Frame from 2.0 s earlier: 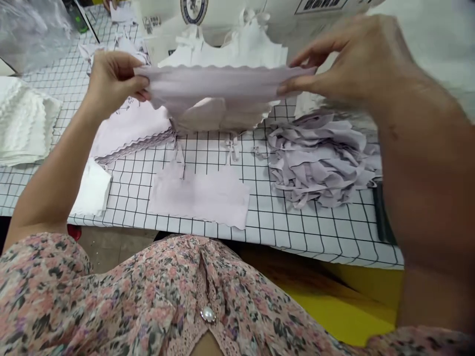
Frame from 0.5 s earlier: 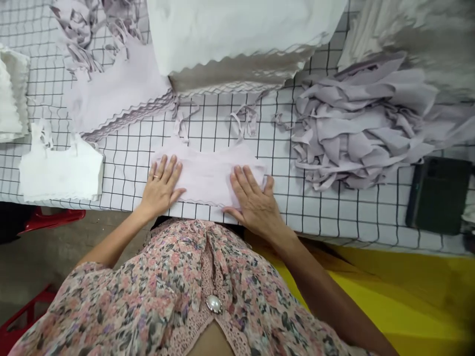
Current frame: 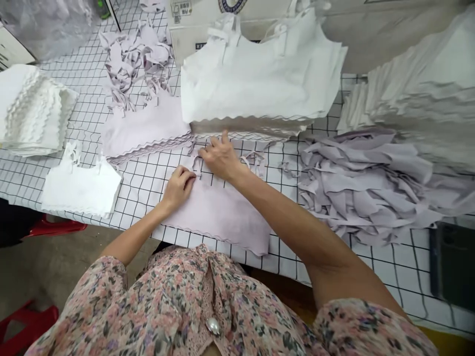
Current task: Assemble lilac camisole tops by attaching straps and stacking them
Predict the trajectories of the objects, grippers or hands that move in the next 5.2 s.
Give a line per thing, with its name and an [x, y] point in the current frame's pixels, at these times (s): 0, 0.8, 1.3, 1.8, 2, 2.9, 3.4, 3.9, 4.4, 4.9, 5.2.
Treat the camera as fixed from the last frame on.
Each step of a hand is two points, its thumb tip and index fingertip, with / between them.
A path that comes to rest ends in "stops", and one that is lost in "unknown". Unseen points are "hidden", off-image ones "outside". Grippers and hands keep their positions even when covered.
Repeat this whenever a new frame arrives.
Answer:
lilac camisole top: [219, 213] [210, 216] [215, 224] [213, 226] [211, 223] [213, 215] [217, 217] [221, 221] [220, 219] [217, 219] [215, 217]
left hand: [193, 177]/[197, 178] [191, 168]/[197, 174] [200, 170]/[206, 175] [196, 162]/[207, 171] [193, 160]/[205, 168] [204, 177]/[201, 180] [198, 197]/[192, 189] [199, 198]/[197, 197] [201, 199]/[197, 200] [199, 197]/[195, 202] [200, 198]/[191, 202]
right hand: [208, 150]/[199, 154] [199, 145]/[194, 135] [208, 185]/[205, 184] [192, 214]/[207, 214] [200, 220]/[209, 222] [196, 179]/[202, 179] [207, 184]/[213, 189] [201, 190]/[207, 196] [199, 190]/[205, 197] [196, 191]/[199, 197] [197, 187]/[190, 189]

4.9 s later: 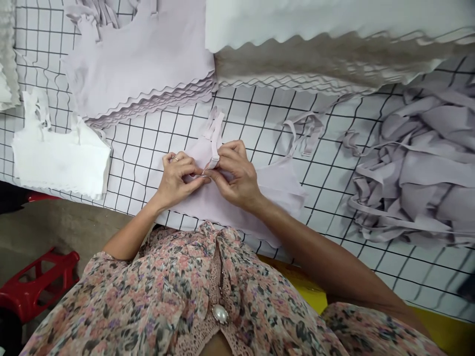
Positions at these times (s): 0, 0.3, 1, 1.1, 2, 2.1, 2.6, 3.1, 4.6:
lilac camisole top: [230, 206] [227, 202] [237, 196] [227, 195] [219, 183] [220, 182] [226, 192] [235, 201] [244, 199]
left hand: [209, 176]/[202, 181] [209, 177]/[197, 181] [203, 185]/[206, 163] [206, 197]/[210, 169] [298, 122]/[281, 127] [302, 118]/[285, 123] [418, 0]/[402, 15] unknown
right hand: [205, 169]/[209, 177] [208, 165]/[198, 167] [237, 125]/[212, 122] [220, 169]/[204, 148] [216, 205]/[216, 181] [216, 205]/[216, 181] [215, 208]/[217, 183] [226, 206]/[223, 183] [405, 144]/[414, 149]

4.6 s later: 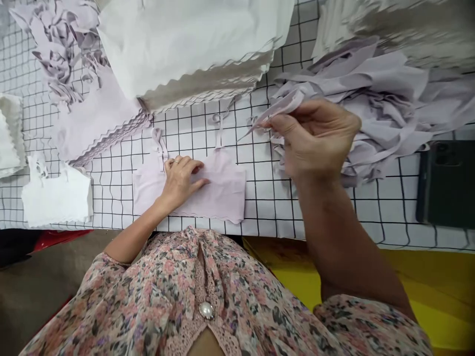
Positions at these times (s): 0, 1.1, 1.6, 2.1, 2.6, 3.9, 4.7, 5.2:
lilac camisole top: [197, 193] [195, 193] [196, 195] [197, 195] [194, 194] [194, 188] [188, 186] [185, 189]
left hand: [205, 179]/[200, 170] [211, 179]/[207, 183] [211, 178]/[207, 184] [210, 177]/[204, 184] [208, 179]/[202, 186] [210, 182]/[201, 163] [159, 193]/[138, 170] [163, 180]/[163, 163]
right hand: [253, 127]/[262, 128] [209, 172]/[213, 177] [210, 172]/[215, 177] [208, 172]/[213, 176] [208, 173]/[210, 178] [248, 120]/[234, 126] [212, 203]/[221, 174] [315, 111]/[312, 103]

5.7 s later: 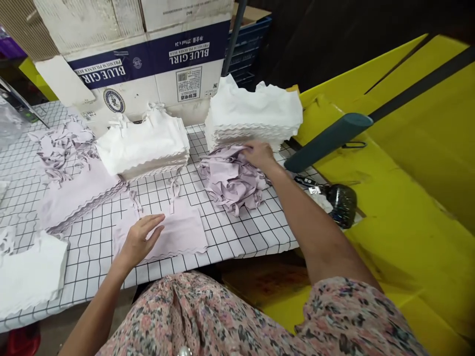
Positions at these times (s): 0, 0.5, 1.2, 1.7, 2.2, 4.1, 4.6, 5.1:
lilac camisole top: [249, 156] [299, 59] [194, 163] [151, 179] [154, 183] [158, 189] [166, 172] [155, 186]
left hand: [159, 226]/[165, 217] [175, 215]/[179, 212] [186, 159]/[183, 154] [135, 140]/[136, 157] [138, 151]/[144, 170] [189, 149]/[177, 159] [133, 154]/[123, 151] [117, 150]/[106, 150]
right hand: [235, 141]/[244, 144] outside/[352, 22] [201, 126]/[193, 128] [191, 157]/[194, 159] [165, 170]/[172, 173] [162, 173]/[160, 155] [178, 138]/[192, 135] [167, 162]/[181, 154]

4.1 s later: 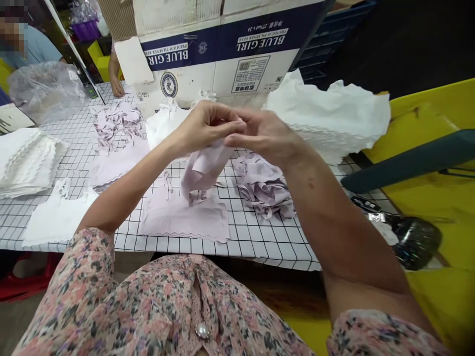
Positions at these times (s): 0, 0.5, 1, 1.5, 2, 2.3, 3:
lilac camisole top: [206, 163] [219, 149] [203, 161] [213, 151] [198, 146] [205, 149] [200, 172]
left hand: [249, 130]/[233, 138] [193, 126]/[180, 124] [177, 121]/[166, 121] [189, 151]/[181, 141] [194, 100]/[197, 110] [203, 130]/[201, 128] [201, 166]/[184, 167]
right hand: [222, 145]/[216, 133] [249, 112]/[255, 116] [226, 136]/[236, 136] [223, 105]/[238, 105] [211, 133]/[208, 133] [212, 123]/[215, 132] [213, 151]/[224, 152]

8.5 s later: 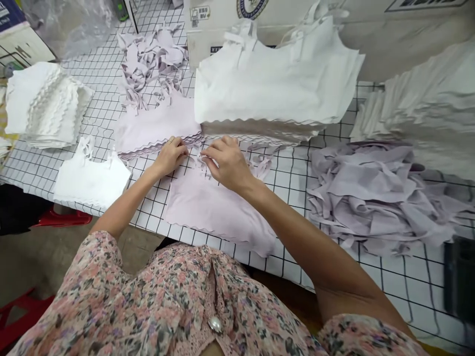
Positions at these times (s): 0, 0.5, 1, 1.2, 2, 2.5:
left hand: [182, 155]/[186, 156] [166, 159]/[170, 164] [166, 185]/[170, 181] [180, 185]/[178, 178] [205, 176]/[199, 179] [202, 195]/[197, 193]
right hand: [204, 155]/[199, 158] [196, 155]/[195, 163] [203, 159]/[196, 163] [189, 176]/[178, 168] [201, 176]/[201, 179] [212, 183]/[211, 192]

